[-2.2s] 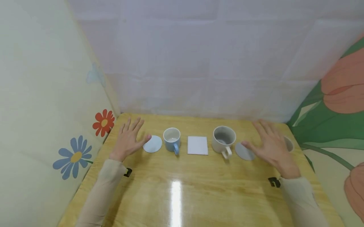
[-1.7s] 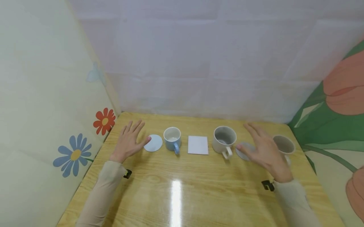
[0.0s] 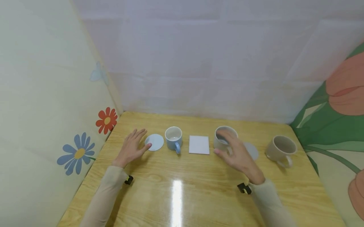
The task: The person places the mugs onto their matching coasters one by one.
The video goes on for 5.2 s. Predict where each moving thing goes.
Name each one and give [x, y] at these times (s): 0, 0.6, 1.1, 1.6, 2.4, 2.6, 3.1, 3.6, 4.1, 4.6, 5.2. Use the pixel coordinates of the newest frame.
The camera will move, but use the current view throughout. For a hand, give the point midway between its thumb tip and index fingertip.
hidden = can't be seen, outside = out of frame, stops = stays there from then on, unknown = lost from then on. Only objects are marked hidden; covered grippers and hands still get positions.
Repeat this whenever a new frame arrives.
right hand: [219, 142] [213, 144] [208, 146] [205, 147] [201, 147] [200, 148] [196, 148] [191, 148] [190, 149] [186, 149] [181, 150]

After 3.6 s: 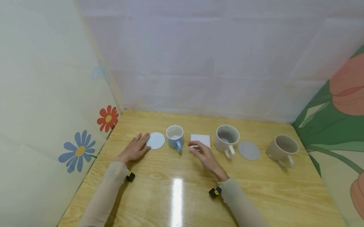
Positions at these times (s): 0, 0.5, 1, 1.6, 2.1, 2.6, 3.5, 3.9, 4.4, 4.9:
small blue mug: [175, 137] [175, 137] [175, 137] [175, 137] [175, 137] [175, 137] [175, 135] [173, 133] [171, 133] [170, 132]
right hand: [193, 147] [191, 148] [188, 148] [182, 149] [180, 149] [180, 149] [179, 147] [178, 146] [177, 145] [175, 144]

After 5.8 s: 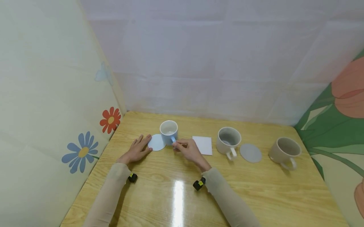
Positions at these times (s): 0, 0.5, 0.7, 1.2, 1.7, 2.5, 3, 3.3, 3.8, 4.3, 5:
small blue mug: [169, 132] [167, 131] [166, 132] [162, 131] [160, 131] [158, 132] [157, 132] [155, 134] stops
right hand: [175, 145] [173, 144] [171, 145] [167, 145] [165, 144] [161, 145] [159, 146] [158, 147] stops

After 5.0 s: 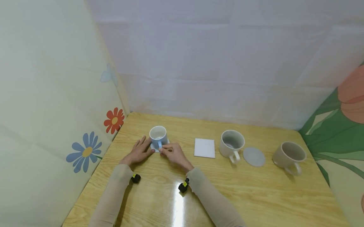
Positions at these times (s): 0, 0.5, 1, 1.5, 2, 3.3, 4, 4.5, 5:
left hand: [156, 144] [156, 144] [156, 144] [156, 145] [154, 145] [149, 140] [151, 137] [156, 136] [163, 136]
right hand: [160, 150] [161, 151] [161, 150] [163, 148] [165, 148] [183, 145] [195, 141] [202, 141] [211, 141]

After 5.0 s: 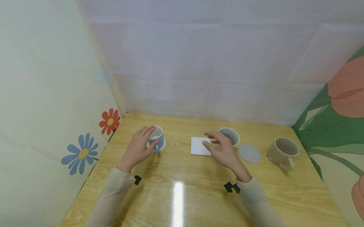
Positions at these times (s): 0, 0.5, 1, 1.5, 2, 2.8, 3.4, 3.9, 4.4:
left hand: [159, 135] [164, 135] [168, 135] [173, 135] [177, 136] [182, 139] [185, 140] [188, 140] [190, 142]
right hand: [207, 139] [216, 138] [223, 140] [229, 143] [232, 145] [236, 149] [238, 151] [238, 153] [237, 155]

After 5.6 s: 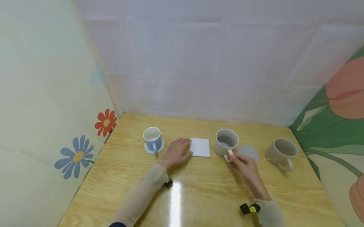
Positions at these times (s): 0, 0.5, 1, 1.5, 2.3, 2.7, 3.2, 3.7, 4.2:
large white mug: [226, 143] [226, 142] [227, 142] [227, 141] [227, 140] [225, 139] [223, 138] [221, 138] [219, 137]
right hand: [234, 157] [234, 156] [235, 156] [235, 156] [235, 155] [234, 154] [232, 153] [230, 153] [229, 151]

